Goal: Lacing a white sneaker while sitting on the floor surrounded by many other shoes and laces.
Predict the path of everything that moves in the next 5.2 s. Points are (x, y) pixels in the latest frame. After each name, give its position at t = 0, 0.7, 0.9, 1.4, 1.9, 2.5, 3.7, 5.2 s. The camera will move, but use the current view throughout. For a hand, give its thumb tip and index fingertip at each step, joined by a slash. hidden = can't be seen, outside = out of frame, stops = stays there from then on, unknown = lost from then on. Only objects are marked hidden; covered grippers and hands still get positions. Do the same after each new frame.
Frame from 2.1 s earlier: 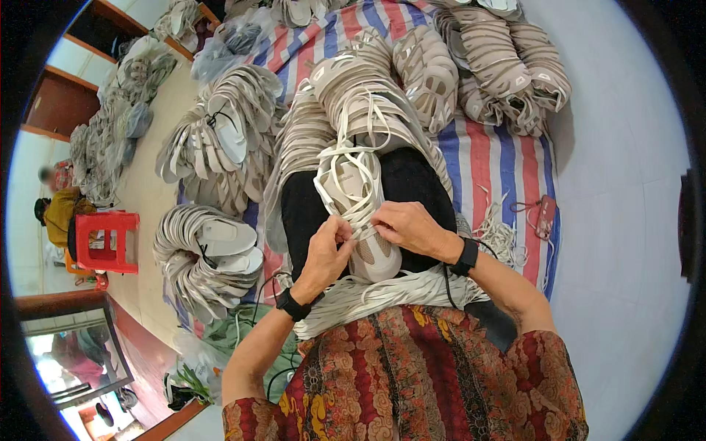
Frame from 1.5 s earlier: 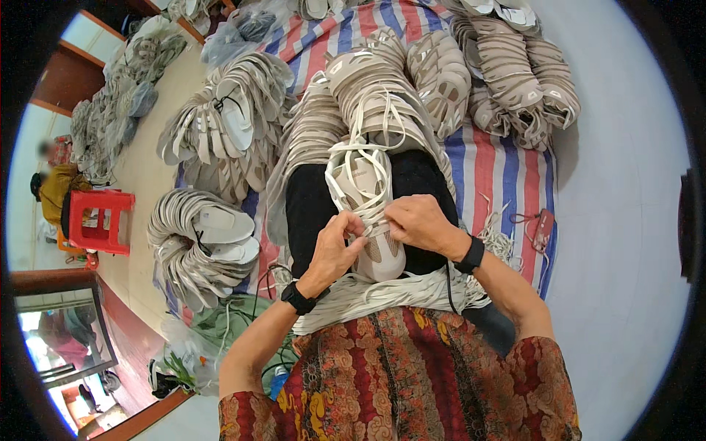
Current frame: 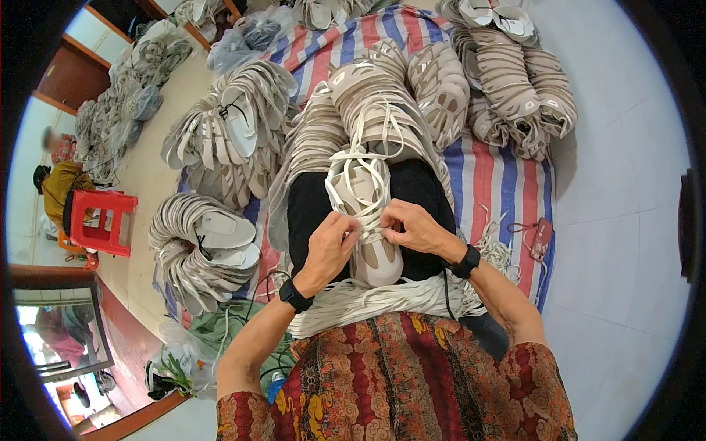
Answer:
right hand: (387, 233)/(387, 224) (396, 217)/(389, 213) (392, 220)/(381, 214) (392, 221)/(379, 215) (391, 222)/(379, 216) (391, 220)/(381, 215) (387, 221)/(382, 215) (404, 211)/(400, 208)

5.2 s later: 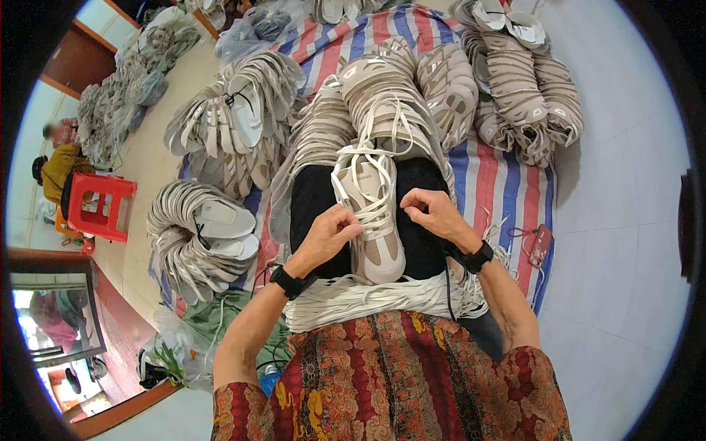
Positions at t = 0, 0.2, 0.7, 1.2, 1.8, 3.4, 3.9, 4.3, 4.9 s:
left hand: (358, 227)/(354, 228) (356, 222)/(354, 217) (364, 220)/(355, 213) (366, 219)/(357, 214) (356, 213)/(355, 209) (342, 202)/(341, 202) (333, 205)/(342, 187) (343, 214)/(357, 205) (351, 207)/(354, 198)
right hand: (409, 210)/(405, 207) (406, 211)/(402, 206) (401, 215)/(397, 210) (398, 216)/(396, 211) (384, 216)/(380, 208) (395, 195)/(389, 189) (395, 197)/(385, 185) (404, 191)/(399, 182) (404, 175)/(399, 167)

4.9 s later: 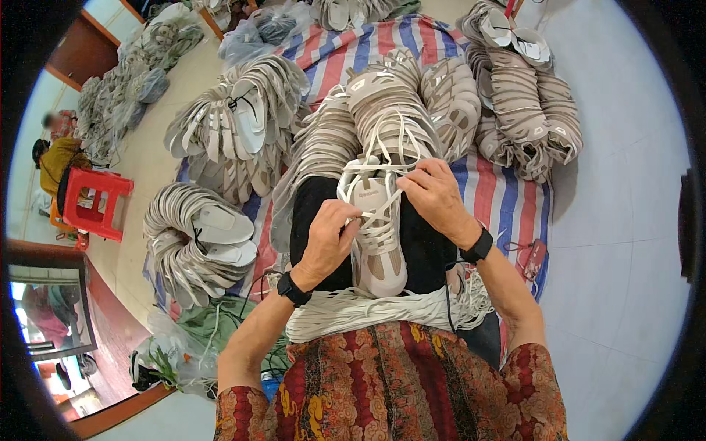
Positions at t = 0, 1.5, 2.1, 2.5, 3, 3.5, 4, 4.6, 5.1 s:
white shoelace: (376, 218) (367, 227) (371, 230) (373, 229) (373, 228) (377, 229) (371, 232) (372, 231) (379, 229)
left hand: (355, 222)/(358, 213) (194, 239)/(196, 241) (348, 217)/(339, 223) (316, 239)/(315, 249) (193, 281)/(196, 279) (152, 325)/(156, 326) (151, 320)/(151, 317) (311, 188)/(316, 183) (381, 198)/(385, 202)
right hand: (408, 192)/(404, 184) (390, 222)/(398, 221) (391, 232)/(395, 232) (426, 217)/(429, 216) (541, 204)/(543, 208) (609, 212)/(611, 214) (573, 253)/(569, 245) (399, 212)/(398, 215) (400, 211)/(401, 213)

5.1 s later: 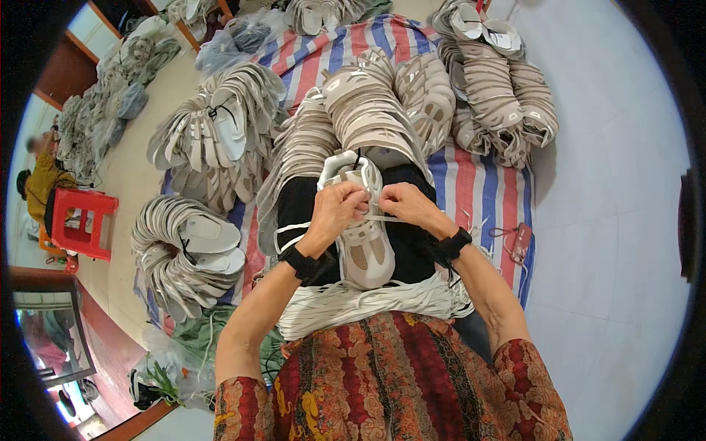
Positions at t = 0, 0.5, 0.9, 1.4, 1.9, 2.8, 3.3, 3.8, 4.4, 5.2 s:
white shoelace: (363, 223) (356, 223) (349, 228) (348, 229) (357, 219) (368, 221) (358, 224) stops
left hand: (362, 192)/(366, 195) (308, 197)/(311, 194) (336, 223)/(337, 229) (334, 221)/(325, 206) (344, 210)/(340, 193) (365, 204)/(364, 201) (339, 215)/(335, 214) (331, 179)/(329, 173) (353, 183)/(351, 188) (352, 182)/(356, 182)
right hand: (382, 204)/(383, 205) (372, 192)/(373, 184) (350, 216)/(345, 209) (349, 222)/(347, 219) (393, 185)/(392, 180) (386, 205)/(374, 186) (361, 214)/(355, 204) (367, 232)/(366, 228) (374, 210)/(376, 207) (361, 213)/(361, 207)

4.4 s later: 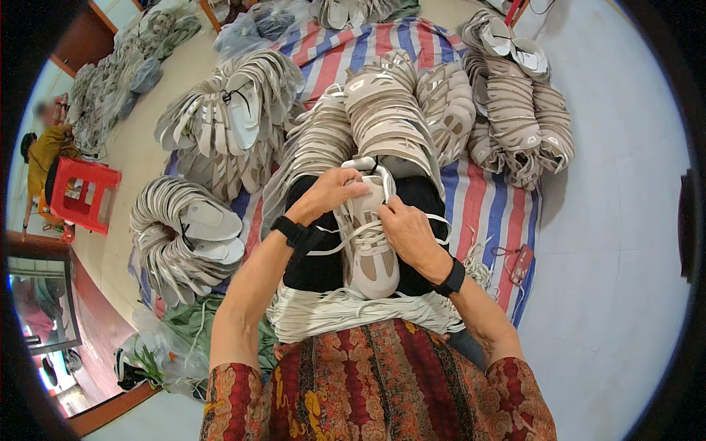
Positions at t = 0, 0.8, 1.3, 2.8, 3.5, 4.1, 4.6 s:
left hand: (367, 189)/(363, 193) (367, 189)/(370, 188) (360, 191)/(366, 177) (371, 192)/(369, 168) (349, 217)/(351, 212) (355, 217)/(354, 216) (355, 214)/(353, 211)
right hand: (386, 220)/(387, 217) (372, 220)/(373, 215) (365, 215)/(369, 213) (374, 224)/(381, 212) (367, 234)/(372, 231) (375, 235)/(379, 232) (374, 214)/(375, 211)

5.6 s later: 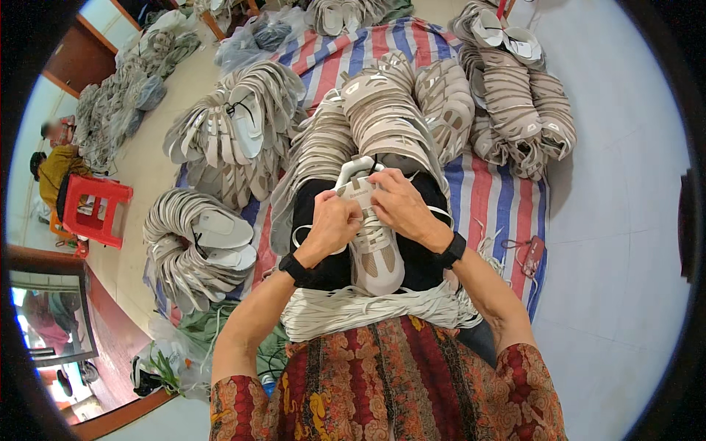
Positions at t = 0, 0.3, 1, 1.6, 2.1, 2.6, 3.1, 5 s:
left hand: (356, 220)/(353, 221) (358, 212)/(355, 214) (286, 216)/(283, 208) (349, 231)/(342, 229) (343, 231)/(333, 226) (331, 215)/(326, 207) (342, 209)/(334, 197) (350, 217)/(349, 206)
right hand: (378, 206)/(376, 197) (431, 158)/(432, 153) (408, 184)/(400, 167) (423, 179)/(421, 167) (382, 205)/(380, 196) (406, 225)/(404, 207) (413, 213)/(409, 200) (393, 201)/(393, 210)

